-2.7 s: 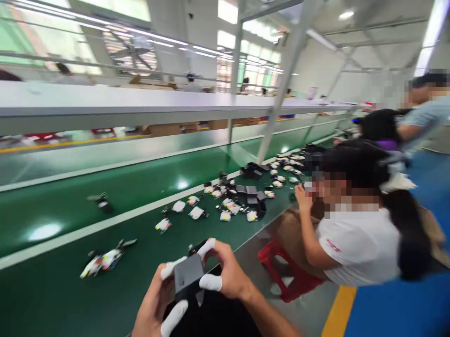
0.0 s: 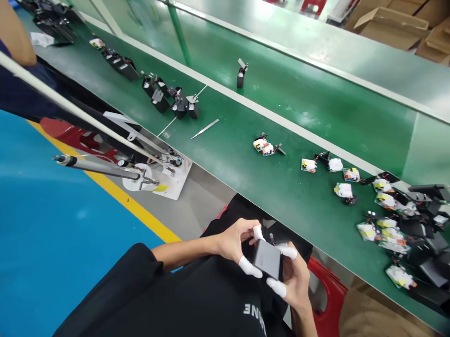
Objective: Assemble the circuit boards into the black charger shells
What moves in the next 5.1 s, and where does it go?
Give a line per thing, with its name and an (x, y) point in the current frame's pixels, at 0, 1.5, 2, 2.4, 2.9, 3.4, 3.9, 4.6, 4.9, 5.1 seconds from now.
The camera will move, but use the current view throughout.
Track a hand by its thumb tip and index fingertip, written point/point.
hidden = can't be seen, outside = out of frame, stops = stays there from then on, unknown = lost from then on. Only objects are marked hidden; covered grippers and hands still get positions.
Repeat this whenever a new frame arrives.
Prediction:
black charger shell with end cap: (268, 258) hidden (335, 232) (334, 230) (310, 221) (316, 239) (291, 200) (287, 198) (288, 195) (284, 198)

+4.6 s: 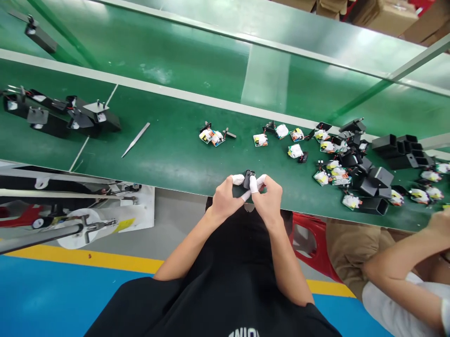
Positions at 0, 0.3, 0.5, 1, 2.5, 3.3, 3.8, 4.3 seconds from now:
left hand: (247, 190)/(239, 179) (251, 192)/(247, 170) (251, 190)/(244, 179) (250, 191)/(248, 172) (244, 181)/(243, 178) (243, 178)/(239, 177) (244, 176)/(246, 173) (239, 177)/(239, 175)
right hand: (252, 178)/(257, 190) (255, 177)/(257, 176) (257, 178)/(256, 177) (255, 186)/(254, 181) stops

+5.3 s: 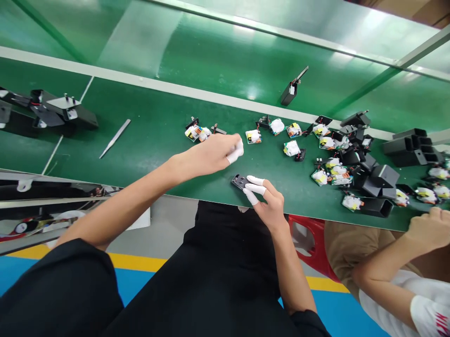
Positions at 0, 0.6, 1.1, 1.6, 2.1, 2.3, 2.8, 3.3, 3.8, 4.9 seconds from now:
black charger shell with end cap: (240, 183) (243, 184) (244, 187) (243, 184) (243, 188) (243, 200) (235, 226) (245, 227) (252, 232) (254, 234)
left hand: (228, 157)/(227, 162) (234, 180)/(234, 181) (233, 175)/(238, 178) (232, 154)/(227, 164) (243, 196)/(240, 183) (239, 204)/(238, 189) (235, 232)/(230, 207) (247, 238)/(241, 219) (249, 241)/(238, 217) (252, 243)/(239, 219)
right hand: (248, 190)/(245, 186) (250, 190)/(247, 186) (247, 196)/(248, 192) (247, 196)/(246, 194) (249, 196)/(251, 193) (255, 208)/(257, 197) (254, 217)/(247, 201) (261, 224)/(253, 219) (273, 221)/(268, 200) (270, 229)/(264, 213)

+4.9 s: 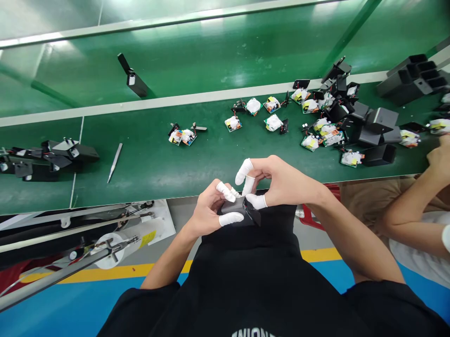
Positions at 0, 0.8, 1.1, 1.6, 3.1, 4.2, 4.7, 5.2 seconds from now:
black charger shell with end cap: (239, 210) (234, 201) (228, 208) (224, 210) (239, 163) (237, 165) (243, 152) (244, 155)
left hand: (241, 219)/(226, 201) (238, 209)/(224, 194) (235, 212)/(223, 196) (232, 217)/(219, 196) (240, 168)/(236, 160) (217, 173)/(211, 163) (217, 176)/(212, 170) (215, 177)/(209, 171)
right hand: (251, 202)/(241, 189) (248, 191)/(244, 187) (241, 195)/(236, 194) (235, 199)/(232, 196) (243, 167)/(239, 157) (244, 170)/(239, 165) (246, 153)/(248, 148) (242, 159)/(244, 153)

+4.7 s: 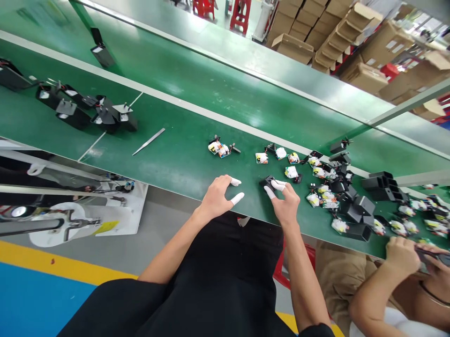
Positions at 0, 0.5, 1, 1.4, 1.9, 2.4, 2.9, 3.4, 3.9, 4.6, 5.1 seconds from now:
black charger shell with end cap: (269, 184) (267, 186) (262, 186) (253, 201) (261, 226) (265, 219) (255, 212) (230, 206) (131, 150) (134, 122) (134, 122)
circuit board with white padding: (214, 147) (214, 147) (214, 147) (214, 147) (214, 147) (214, 147) (214, 147) (214, 147) (214, 147) (214, 147) (232, 177)
left hand: (241, 194)/(238, 187) (239, 194)/(236, 187) (239, 196)/(236, 188) (252, 209)/(254, 188) (265, 247)/(263, 212) (269, 215)/(275, 220) (248, 205)/(268, 206) (224, 201)/(235, 199) (138, 147)/(121, 145) (146, 149)/(154, 161) (178, 149)/(189, 157)
right hand: (271, 186)/(274, 183) (264, 189)/(267, 185) (261, 190)/(265, 185) (254, 203)/(264, 191) (277, 218)/(279, 221) (272, 193)/(274, 202) (285, 202)/(263, 203) (240, 187)/(221, 197) (244, 194)/(238, 191) (215, 161)/(225, 149) (227, 177)/(231, 169)

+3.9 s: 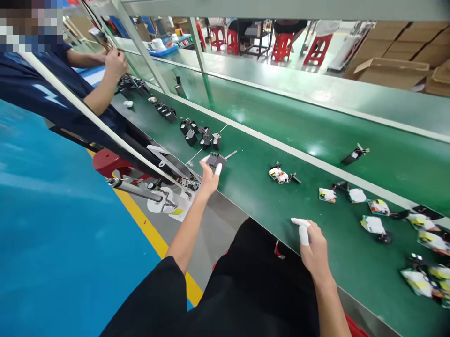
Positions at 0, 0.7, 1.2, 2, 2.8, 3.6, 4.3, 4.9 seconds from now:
black charger shell with end cap: (214, 163) (220, 144) stops
circuit board with white padding: (275, 173) (275, 173) (289, 206) (419, 313) (394, 302) (356, 308) (352, 307) (341, 299)
black charger shell: hidden hidden hidden outside (357, 260) (321, 271) (334, 284) (327, 283)
left hand: (222, 163)/(213, 159) (229, 166)/(229, 175) (251, 170)/(256, 178) outside (354, 246)/(355, 249) (320, 296)/(325, 254) (326, 321)/(345, 269) (323, 330)/(340, 270)
right hand: (301, 228)/(293, 222) (275, 186)/(287, 177) (285, 204)/(291, 197) outside/(441, 327) (434, 326)/(410, 304) (357, 329)/(377, 293) (348, 329)/(388, 308) (337, 311)/(375, 302)

